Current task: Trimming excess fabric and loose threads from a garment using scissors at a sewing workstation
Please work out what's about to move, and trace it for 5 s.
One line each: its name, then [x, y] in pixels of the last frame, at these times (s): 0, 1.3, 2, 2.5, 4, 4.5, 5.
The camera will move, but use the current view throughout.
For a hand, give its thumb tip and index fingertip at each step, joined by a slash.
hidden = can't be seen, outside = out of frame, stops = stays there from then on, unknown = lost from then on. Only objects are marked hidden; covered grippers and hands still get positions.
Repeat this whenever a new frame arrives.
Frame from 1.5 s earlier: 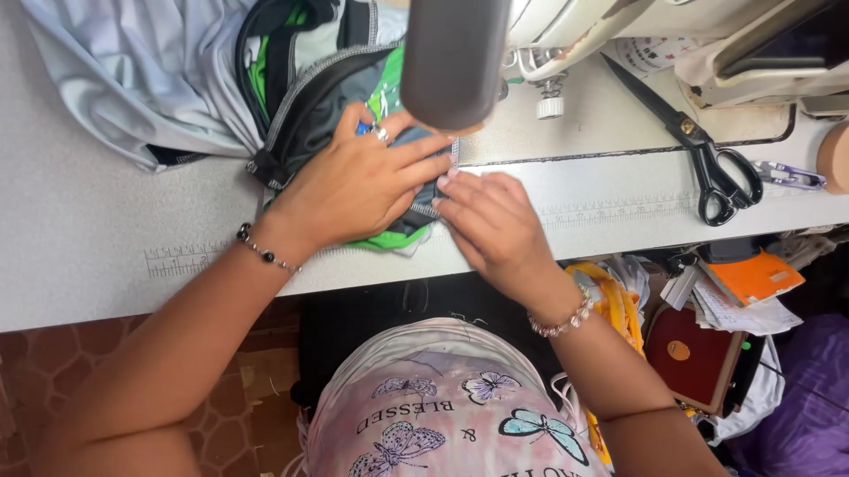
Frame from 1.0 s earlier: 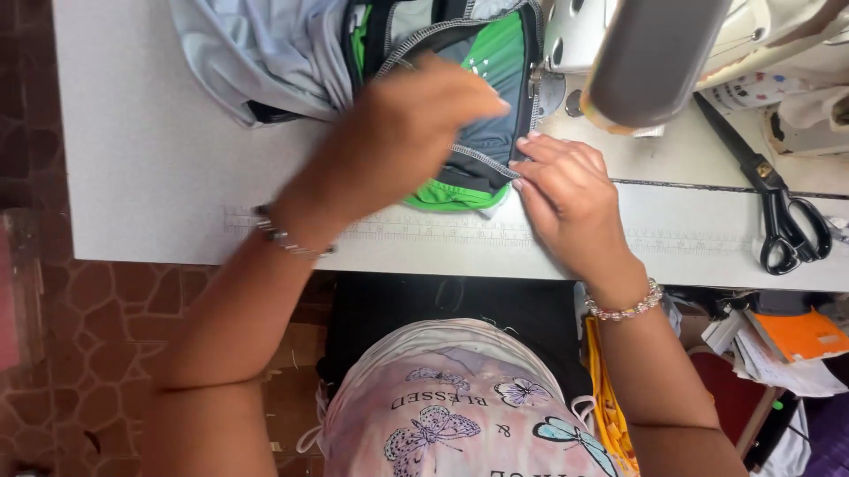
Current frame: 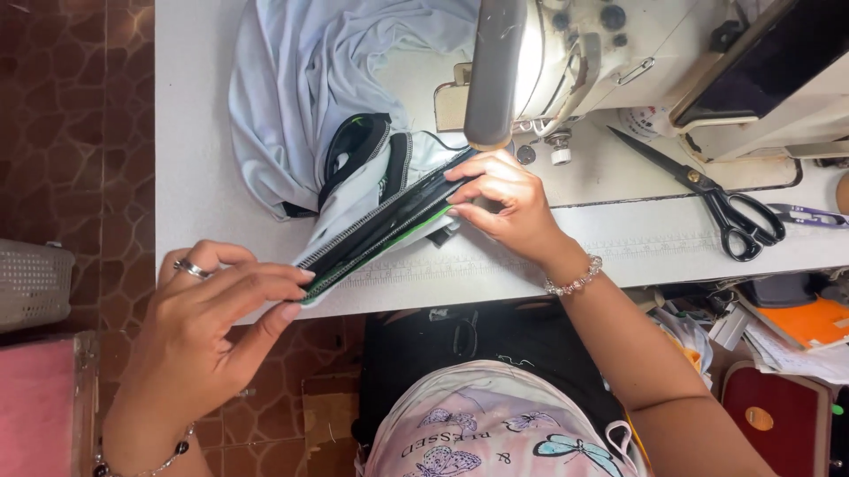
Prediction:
left hand: [292, 303]/[298, 300] [486, 240]/[500, 212] [483, 243]/[503, 205] [479, 214]/[486, 181] [466, 195]/[447, 174] [490, 226]/[491, 185] [491, 234]/[489, 189]
right hand: [448, 207]/[455, 204] [507, 237]/[505, 242] [504, 238]/[499, 237] [496, 200]/[490, 199] [509, 267]/[498, 264] stops

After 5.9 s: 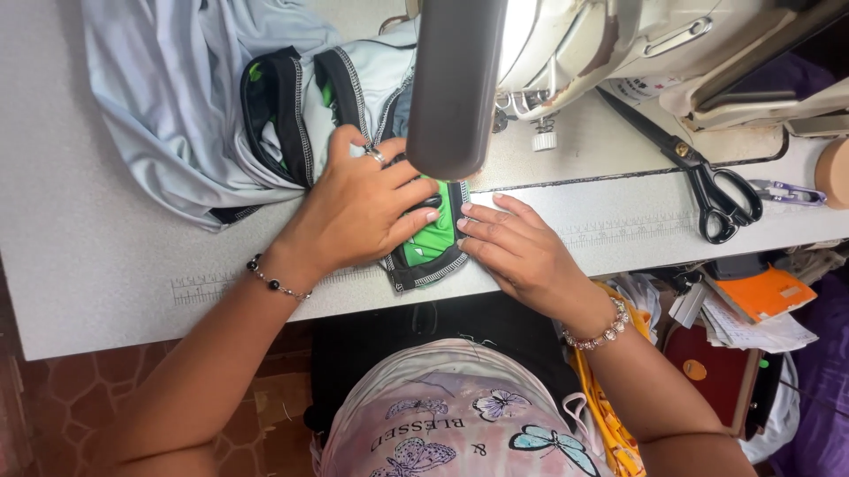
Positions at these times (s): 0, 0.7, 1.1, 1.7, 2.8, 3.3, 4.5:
pale blue jersey with black and green trim: [279, 119] [285, 117] [281, 120] [265, 104] [249, 91] [286, 108] [264, 128]
left hand: [438, 208]/[431, 189] [436, 220]/[459, 189] [437, 238]/[459, 204] [430, 190]/[447, 161] [383, 250]/[387, 253] [375, 269]/[391, 259] [439, 223]/[429, 187]
right hand: [471, 251]/[461, 247] [471, 252]/[460, 250] [467, 251]/[457, 248] [464, 202]/[452, 197] [396, 240]/[393, 235] [467, 272]/[457, 271] [463, 249]/[452, 243]

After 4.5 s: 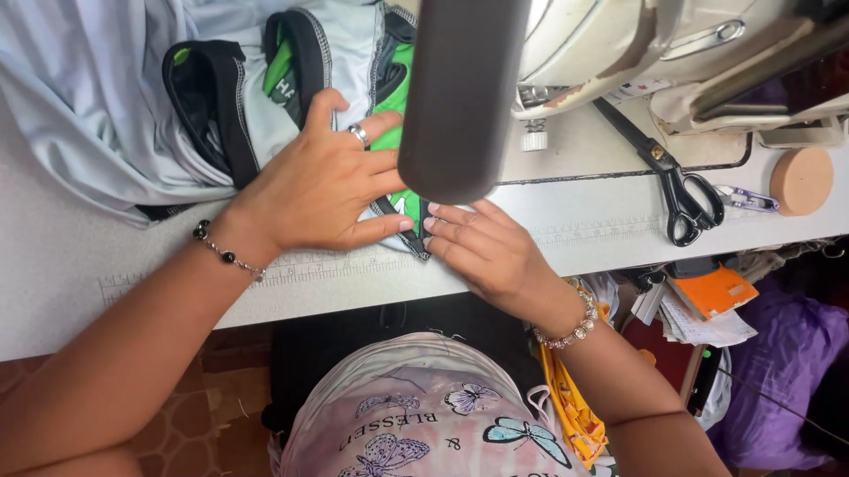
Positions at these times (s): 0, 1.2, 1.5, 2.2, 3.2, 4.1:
pale blue jersey with black and green trim: [212, 106] [197, 66] [190, 60] [193, 40] [178, 30] [200, 55]
left hand: [414, 222]/[404, 181] [407, 187]/[419, 145] [406, 171]/[414, 134] [371, 93]/[375, 92] [403, 189]/[411, 192] [429, 197]/[427, 125]
right hand: [440, 251]/[428, 243] [486, 173]/[472, 170] [476, 167]/[460, 164] [478, 164]/[465, 164] [466, 197]/[429, 172] [676, 171]/[650, 127]

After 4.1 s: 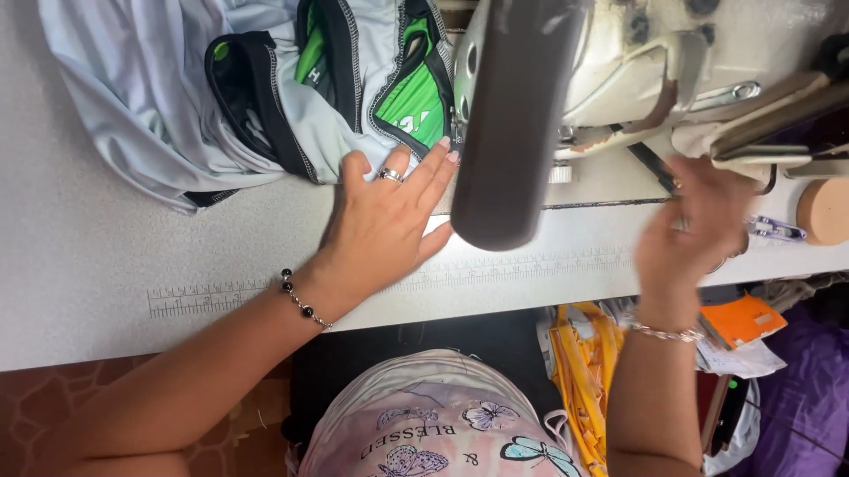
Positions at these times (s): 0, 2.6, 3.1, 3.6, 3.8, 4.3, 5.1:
pale blue jersey with black and green trim: [252, 93] [250, 68] [247, 62] [244, 29] [243, 59] [247, 124] [238, 171]
left hand: [454, 222]/[454, 155] [434, 152]/[444, 127] [429, 146]/[438, 127] [373, 135]/[363, 126] [424, 122]/[385, 131] [432, 142]/[407, 172] unknown

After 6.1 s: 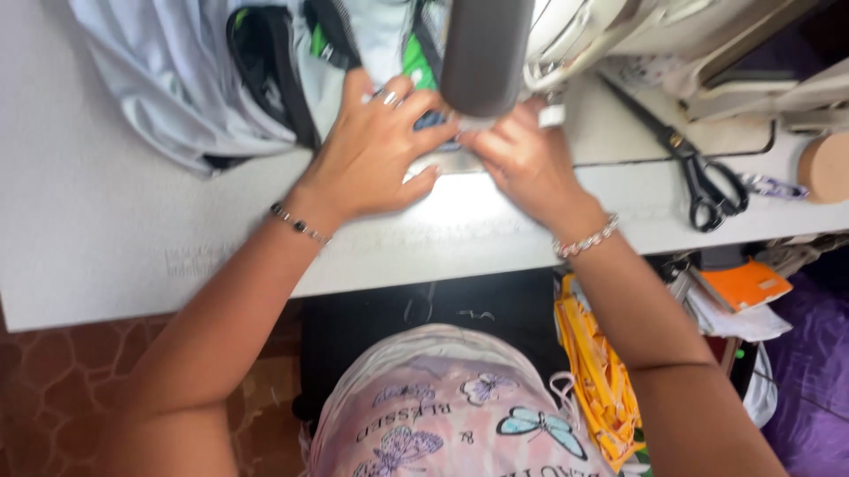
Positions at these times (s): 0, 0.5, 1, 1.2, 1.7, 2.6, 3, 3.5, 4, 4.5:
pale blue jersey with black and green trim: [259, 73] [252, 17] [262, 30] [260, 40] [251, 51] [266, 39] [264, 49] [273, 48] [268, 65] [261, 67]
left hand: [436, 162]/[454, 127] [427, 130]/[433, 124] [429, 132]/[423, 154] [440, 140]/[412, 138] [441, 142]/[443, 91] [472, 182]/[460, 177] [462, 164]/[435, 147] [406, 150]/[399, 176] [434, 152]/[443, 117] [430, 133]/[444, 100]
right hand: [474, 139]/[465, 138] [498, 140]/[483, 153] [478, 139]/[480, 145] [474, 140]/[471, 144] [462, 140]/[450, 136] [472, 159]/[472, 157] [464, 199]/[455, 191] [476, 172]/[475, 183] [471, 165]/[478, 174] [478, 166]/[491, 173]

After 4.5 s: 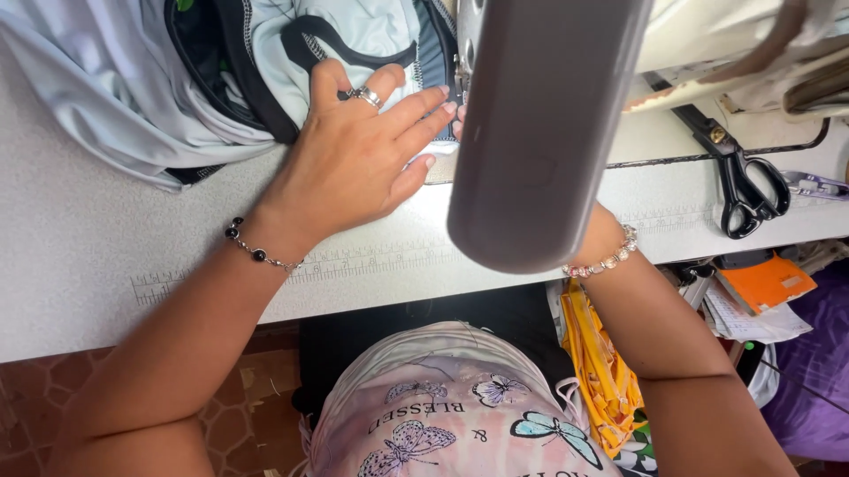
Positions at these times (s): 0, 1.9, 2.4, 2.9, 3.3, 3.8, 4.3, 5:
pale blue jersey with black and green trim: [225, 73] outside outside outside [108, 83] [77, 85] [84, 131] [52, 197]
large black tailor's scissors: [720, 139] [720, 139] [720, 139] [720, 139] [724, 182] [458, 323] [591, 294] [675, 198]
left hand: [433, 151]/[448, 110] [445, 101]/[435, 43] [418, 90]/[426, 30] [325, 44]/outside [321, 176]/[324, 134] [343, 208]/[343, 214] [312, 361]/[300, 366] [217, 297]/[259, 290]

